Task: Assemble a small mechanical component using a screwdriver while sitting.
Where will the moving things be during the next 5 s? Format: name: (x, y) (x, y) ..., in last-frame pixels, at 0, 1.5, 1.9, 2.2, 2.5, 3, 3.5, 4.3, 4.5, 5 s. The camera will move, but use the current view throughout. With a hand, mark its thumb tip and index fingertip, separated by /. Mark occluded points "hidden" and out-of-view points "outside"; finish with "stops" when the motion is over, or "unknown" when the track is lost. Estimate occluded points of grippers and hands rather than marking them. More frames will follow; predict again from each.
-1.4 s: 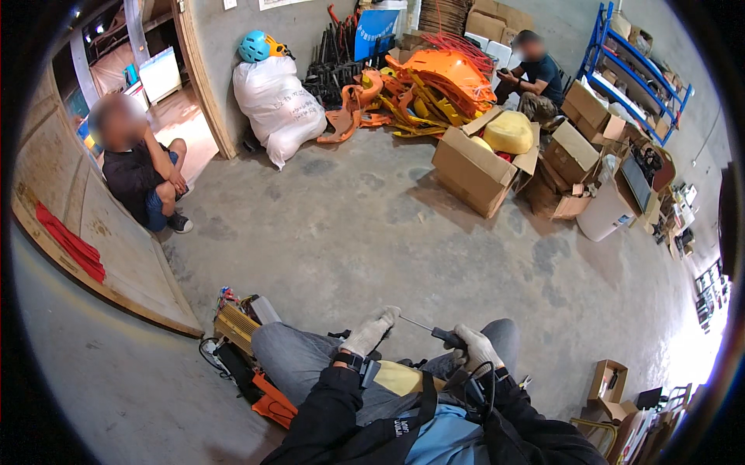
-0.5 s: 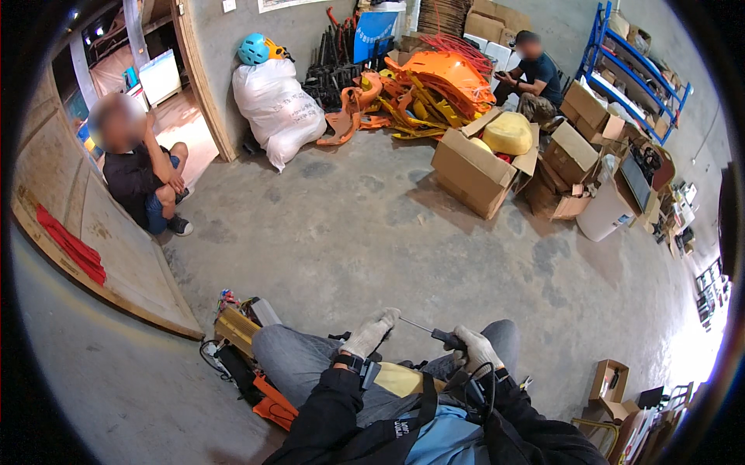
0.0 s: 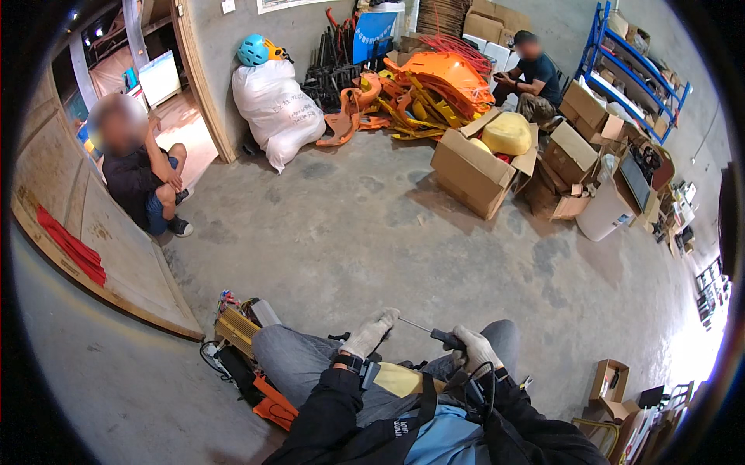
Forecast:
black and red screwdriver: (438, 334) (436, 332) (436, 338) (436, 325) (433, 331) (432, 323) stops
left hand: (395, 312)/(399, 320) (395, 310)/(398, 316) (394, 323)/(393, 324) (386, 299)/(397, 307) (384, 307)/(393, 315) (374, 301)/(389, 310) (376, 306)/(389, 310) stops
right hand: (458, 328)/(451, 338) (457, 326)/(450, 338) (455, 340)/(451, 346) (462, 315)/(453, 329) (456, 324)/(450, 334) (457, 321)/(457, 317) (451, 328)/(456, 312) stops

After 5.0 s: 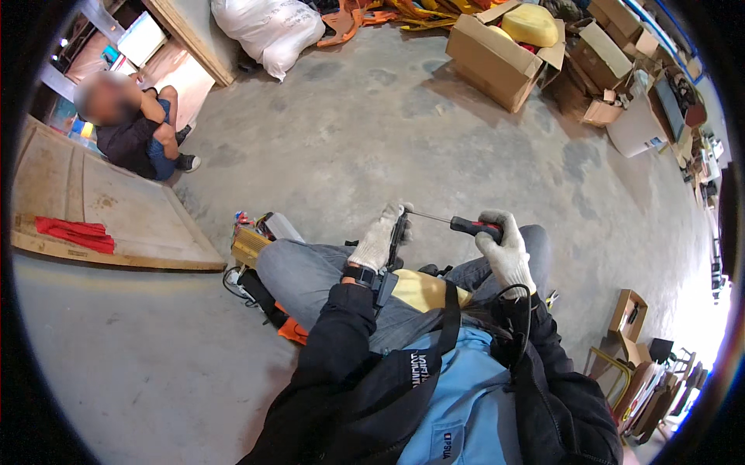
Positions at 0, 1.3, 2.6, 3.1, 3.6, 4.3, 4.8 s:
black and red screwdriver: (456, 223) (453, 228) (455, 226) (457, 229) (456, 229) (466, 216) (458, 243)
left hand: (394, 202)/(410, 212) (389, 204)/(407, 213) (393, 204)/(410, 211) (395, 206)/(411, 214) (393, 204)/(410, 212) (388, 202)/(403, 212) (411, 207)/(416, 213)
right hand: (482, 231)/(487, 212) (483, 226)/(476, 225) (481, 220)/(478, 225) (482, 224)/(479, 231) (482, 224)/(477, 231) (473, 213)/(467, 226) (456, 237)/(456, 249)

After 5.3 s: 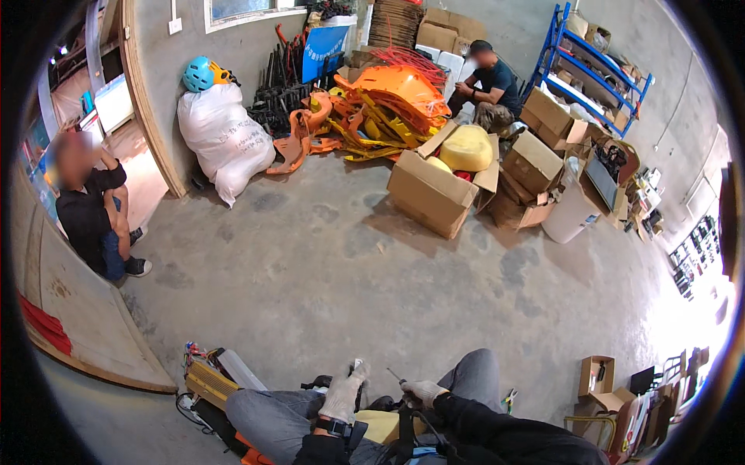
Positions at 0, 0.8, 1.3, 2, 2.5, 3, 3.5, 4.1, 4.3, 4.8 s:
black and red screwdriver: (405, 385) (388, 360) (362, 361) (371, 357) (412, 371) (411, 375) (419, 368) (399, 381) stops
small black mechanical component: (362, 387) (365, 389) (367, 387) (374, 383) (365, 376) (364, 376) (372, 376) (351, 396) stops
left hand: (364, 363)/(366, 369) (366, 363)/(373, 367) (352, 363)/(375, 361) (369, 360)/(386, 359) (359, 347)/(369, 352) (364, 351)/(367, 357) (374, 347)/(381, 359) (351, 371)/(360, 378) stops
right hand: (400, 385)/(402, 392) (394, 370)/(388, 367) (387, 369)/(380, 375) (392, 368)/(384, 374) (413, 367)/(413, 376) (409, 374)/(414, 384) (421, 365)/(423, 375) (399, 380)/(401, 391) stops

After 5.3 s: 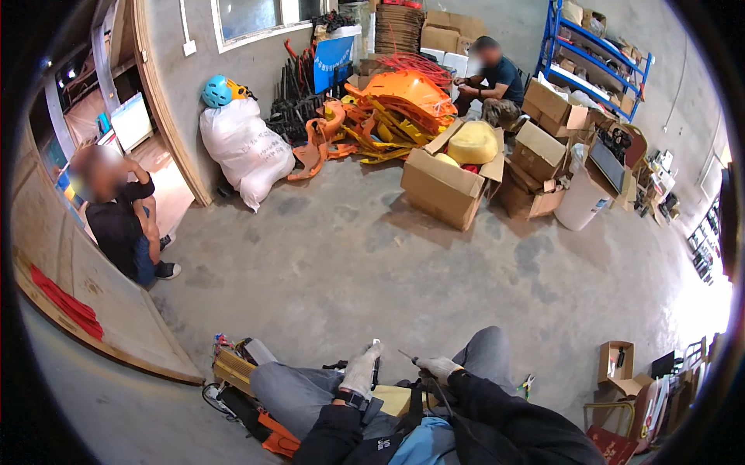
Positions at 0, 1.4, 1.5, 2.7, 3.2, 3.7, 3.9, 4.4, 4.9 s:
black and red screwdriver: (416, 360) (423, 359) (423, 359) (422, 357) (423, 358) (422, 358) (423, 358) (423, 357) (432, 336)
small black mechanical component: (376, 369) (377, 361) (378, 361) (376, 358) (377, 359) (377, 358) (378, 357) (379, 357) (370, 339)
left hand: (377, 345)/(381, 354) (379, 338)/(381, 342) (380, 338)/(382, 342) (378, 334)/(381, 342) (379, 334)/(383, 342) (379, 333)/(382, 339) (379, 333)/(382, 340) (380, 333)/(384, 338) (357, 317)/(367, 324)
right hand: (415, 361)/(419, 370) (422, 359)/(425, 367) (422, 359)/(425, 367) (422, 357)/(425, 366) (422, 357)/(426, 368) (422, 357)/(426, 367) (422, 357)/(425, 367) (421, 357)/(426, 367) (440, 346)/(436, 345)

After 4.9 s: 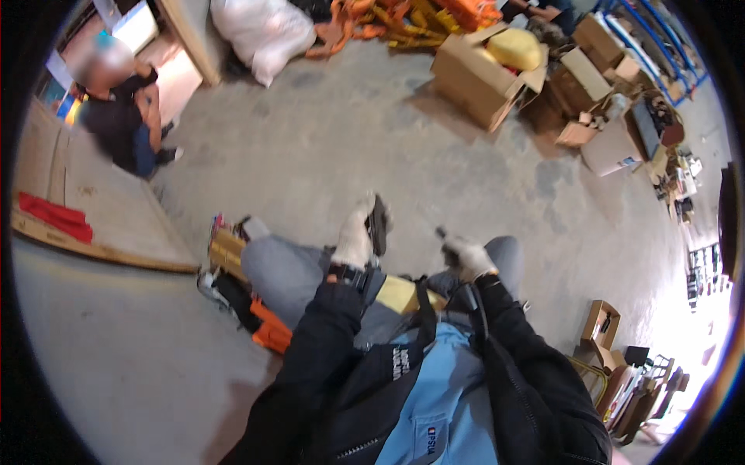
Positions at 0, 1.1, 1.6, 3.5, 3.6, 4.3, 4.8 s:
black and red screwdriver: (442, 234) (439, 226) (439, 224) (449, 229) (451, 221) (445, 226) (447, 227)
small black mechanical component: (378, 224) (378, 228) (379, 228) (387, 244) (389, 237) (383, 241) (385, 243)
left hand: (366, 197)/(377, 207) (367, 199)/(376, 195) (372, 202)/(381, 199) (395, 225)/(396, 225) (393, 214)/(398, 214) (379, 212)/(392, 211) (379, 211)/(393, 212)
right hand: (449, 246)/(445, 245) (462, 234)/(455, 228) (462, 231)/(455, 225) (481, 235)/(474, 226) (481, 225)/(476, 215) (477, 221)/(470, 218) (473, 228)/(468, 221)

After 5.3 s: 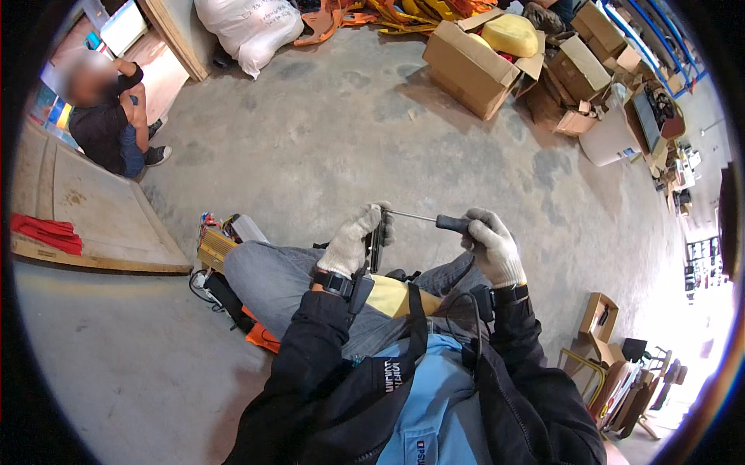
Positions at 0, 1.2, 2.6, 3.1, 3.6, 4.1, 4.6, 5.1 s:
black and red screwdriver: (442, 222) (442, 211) (413, 207) (413, 210) (411, 212) (417, 212) (416, 211) (429, 214)
small black mechanical component: (376, 238) (376, 237) (380, 248) (383, 249) (383, 249) (387, 245) (387, 239) (394, 234)
left hand: (372, 207)/(387, 207) (367, 203)/(384, 206) (392, 223)/(396, 220) (396, 230)/(399, 227) (400, 229)/(398, 224) (404, 232)/(402, 227) (404, 232)/(402, 224) (413, 241)/(412, 224)
right hand: (476, 219)/(469, 212) (454, 228)/(442, 221) (399, 220)/(403, 231) (402, 223)/(406, 236) (402, 223)/(403, 236) (405, 223)/(408, 235) (406, 224)/(407, 234) (417, 221)/(413, 226)

